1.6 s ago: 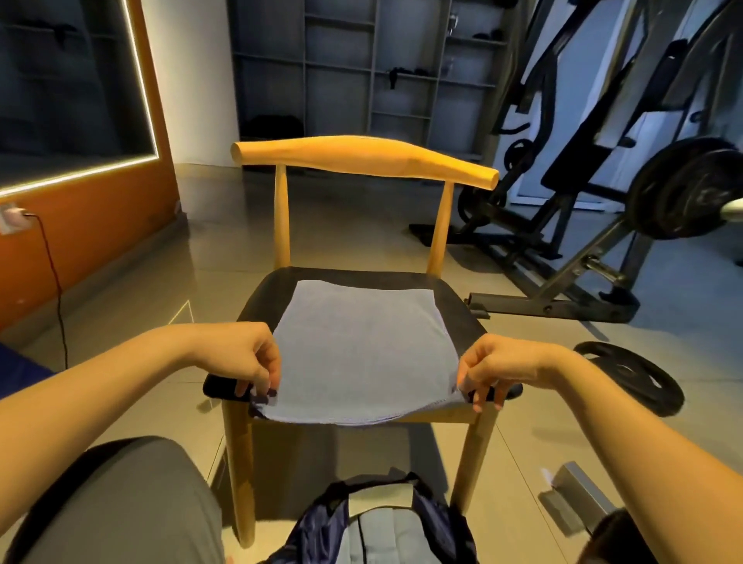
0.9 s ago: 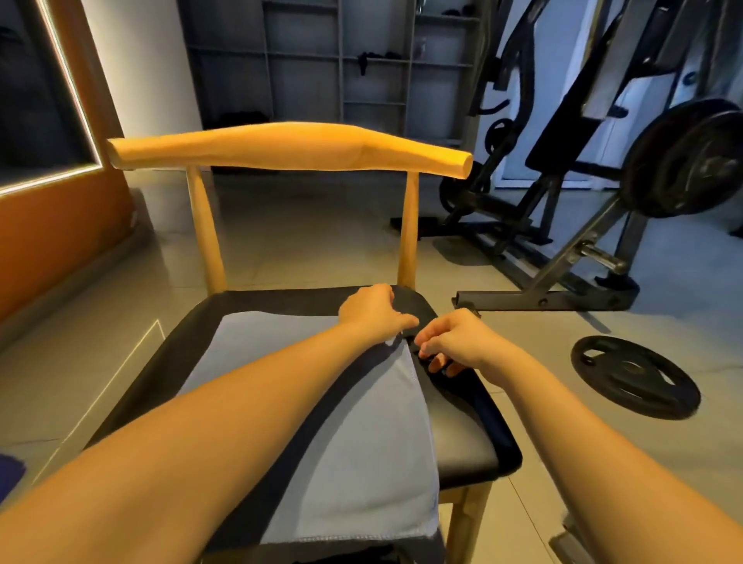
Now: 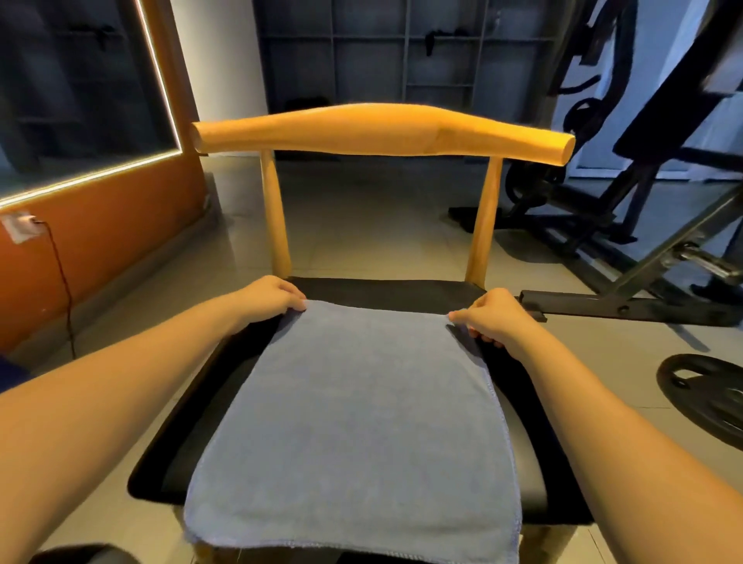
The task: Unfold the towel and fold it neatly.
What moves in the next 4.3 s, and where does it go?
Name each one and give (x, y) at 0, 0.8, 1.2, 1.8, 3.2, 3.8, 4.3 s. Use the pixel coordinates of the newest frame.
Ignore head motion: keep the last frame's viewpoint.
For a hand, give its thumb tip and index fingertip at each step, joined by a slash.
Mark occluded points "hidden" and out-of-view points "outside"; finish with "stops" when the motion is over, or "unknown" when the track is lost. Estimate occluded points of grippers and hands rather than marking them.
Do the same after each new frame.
light blue towel: (366, 419) (371, 402) (386, 338) (385, 365) (384, 373) (363, 353) (381, 354)
left hand: (305, 304)/(308, 309) (301, 282)/(293, 289) (303, 230)/(303, 233) (267, 320)/(268, 322) (304, 368)/(275, 370) (293, 255)/(296, 232) (422, 468)/(389, 425)
right hand: (447, 313)/(466, 325) (474, 305)/(471, 309) (479, 255)/(471, 259) (504, 341)/(497, 336) (454, 335)/(458, 330) (445, 383)/(436, 384) (462, 384)/(459, 380)

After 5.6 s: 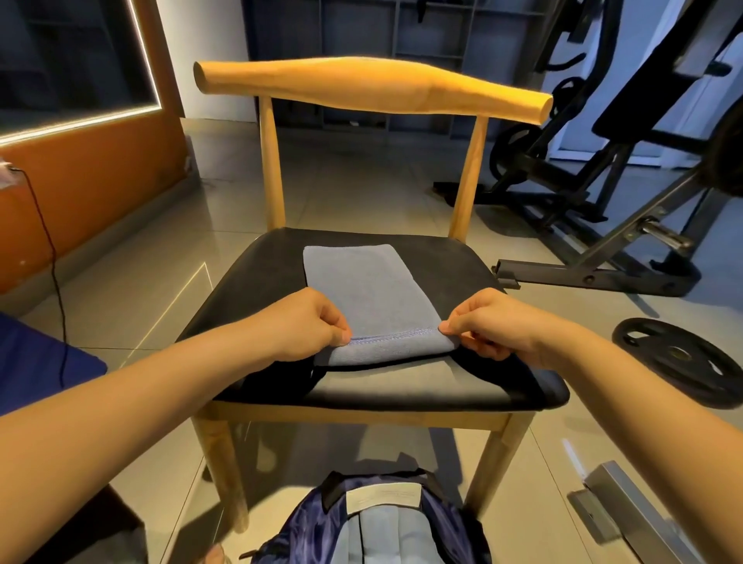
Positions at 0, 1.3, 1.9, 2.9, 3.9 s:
light blue towel: (374, 305) (365, 318) (365, 318) (367, 322) (361, 324)
left hand: (349, 332)/(352, 341) (333, 346)/(338, 350) (350, 363)/(343, 353) (344, 360)/(342, 331) (335, 340)/(327, 338)
right hand: (441, 329)/(464, 344) (428, 346)/(438, 356) (418, 352)/(420, 338) (421, 357)/(419, 332) (412, 340)/(408, 320)

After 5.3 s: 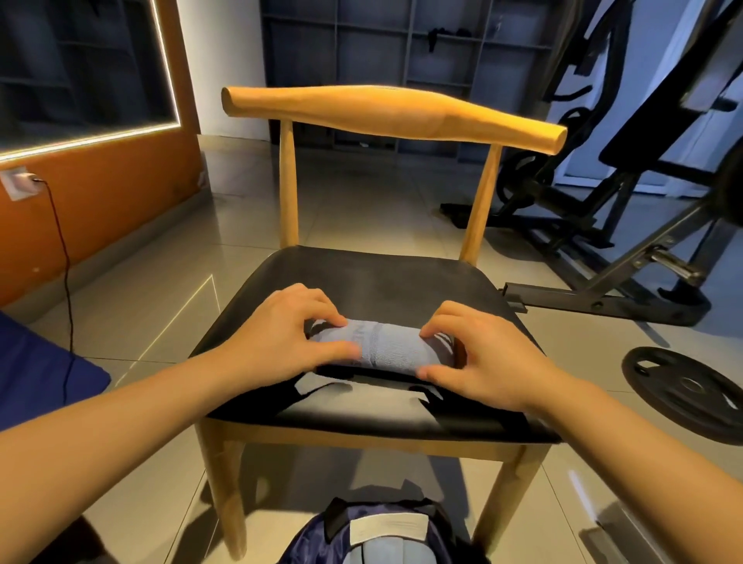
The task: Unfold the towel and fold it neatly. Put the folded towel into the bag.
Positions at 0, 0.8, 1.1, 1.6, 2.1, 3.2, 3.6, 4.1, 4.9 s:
light blue towel: (383, 345) (384, 339) (384, 337) (391, 356) (454, 459) outside outside outside outside
left hand: (356, 345)/(350, 328) (349, 343)/(338, 338) (354, 352)/(342, 341) (366, 391)/(367, 335) (477, 458)/(464, 427) outside (366, 546)/(360, 544) (362, 540)/(347, 503) (349, 517)/(345, 513)
right hand: (418, 366)/(419, 341) (426, 325)/(450, 343) (417, 314)/(422, 320) (426, 303)/(434, 293) (460, 362)/(479, 338) outside outside outside outside

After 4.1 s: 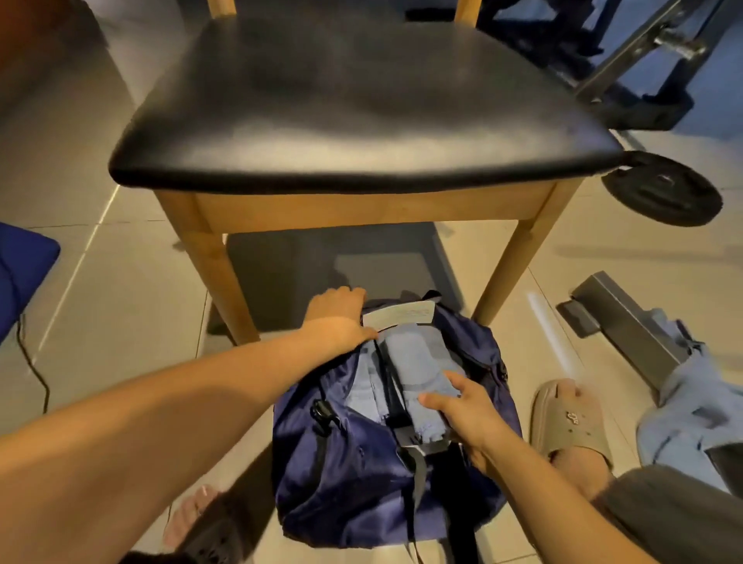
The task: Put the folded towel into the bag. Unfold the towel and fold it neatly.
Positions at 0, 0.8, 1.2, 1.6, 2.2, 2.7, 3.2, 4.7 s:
light blue towel: (418, 374) (370, 357) (365, 369) (376, 368) (376, 368) hidden hidden hidden
light blue towel: (691, 419) (691, 419) (691, 419) (691, 419) (691, 419) (699, 436) (704, 422) (451, 39)
left hand: (377, 329)/(356, 305) (362, 313)/(357, 311) (340, 334)/(332, 322) (352, 382)/(351, 332) (559, 385)/(549, 364) (674, 495)/(685, 469) (650, 453)/(641, 459) outside
right hand: (410, 394)/(424, 373) (359, 366)/(379, 362) (386, 396)/(390, 380) (387, 405)/(390, 400) (636, 441)/(649, 457) (718, 532)/(721, 507) outside/(725, 468) unknown

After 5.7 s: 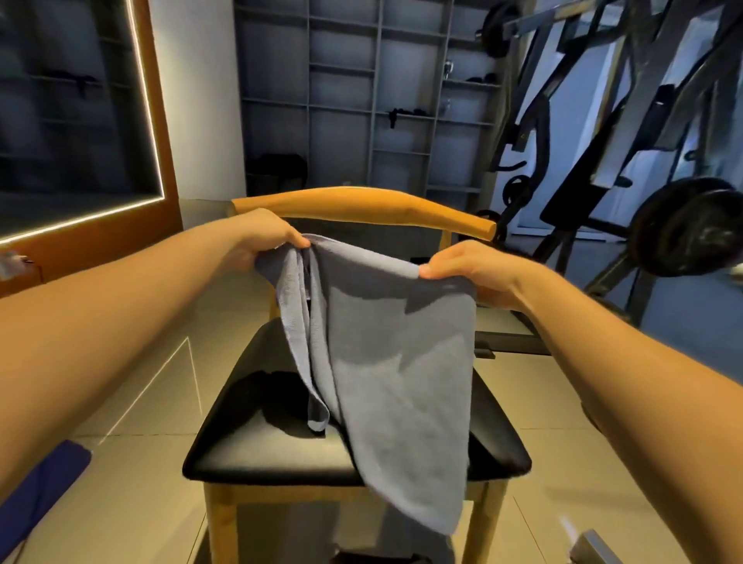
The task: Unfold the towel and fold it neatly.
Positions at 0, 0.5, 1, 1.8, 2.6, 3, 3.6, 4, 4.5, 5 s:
light blue towel: (389, 366) (384, 363) (394, 390) (387, 417) (388, 419) (389, 419) (391, 425) (406, 405) (408, 408) (413, 401)
left hand: (310, 242)/(303, 242) (288, 230)/(294, 229) (314, 270)/(316, 269) (382, 353)/(383, 329) (389, 349)/(390, 347) (392, 339)/(394, 344) (392, 357)/(401, 350) (376, 389)/(382, 384) (367, 407)/(361, 405) (447, 448)/(440, 451)
right hand: (417, 270)/(421, 286) (437, 318)/(447, 326) (475, 320)/(473, 322) (395, 362)/(399, 370) (404, 352)/(416, 357) (398, 349)/(405, 359) (402, 338)/(399, 345) (455, 322)/(444, 323) (482, 343)/(471, 335) (487, 353)/(481, 346)

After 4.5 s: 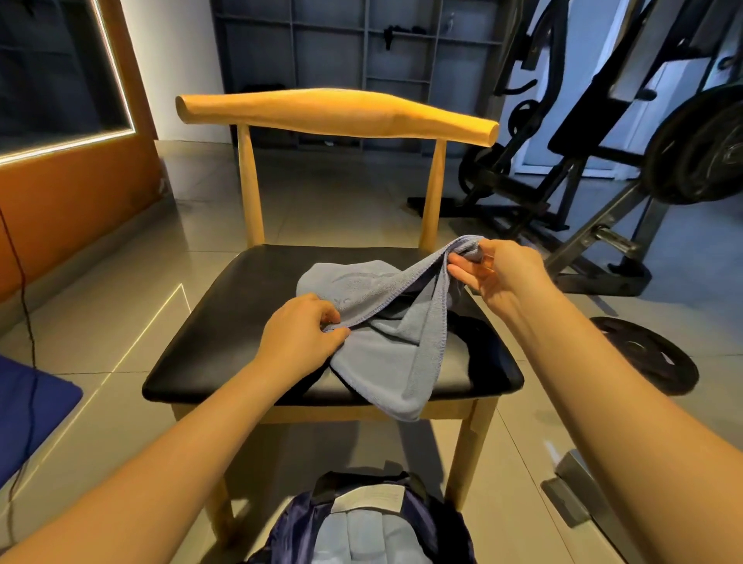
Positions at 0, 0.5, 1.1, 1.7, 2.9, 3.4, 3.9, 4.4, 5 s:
light blue towel: (389, 326) (392, 316) (398, 326) (394, 311) (355, 325) (355, 323) (352, 265) (340, 224) (306, 216)
left hand: (345, 328)/(339, 326) (429, 362)/(422, 365) (406, 398)/(416, 399) (352, 310)/(363, 308) (338, 265)/(343, 271) (339, 272)/(353, 271) (231, 203)/(247, 195) (180, 136)/(195, 132) (157, 68)/(172, 67)
right hand: (475, 255)/(462, 249) (480, 268)/(474, 260) (492, 279)/(484, 269) (477, 242)/(467, 251) (341, 273)/(346, 278) (336, 268)/(356, 270) (451, 197)/(440, 227) (470, 155)/(458, 163) (475, 51)/(470, 61)

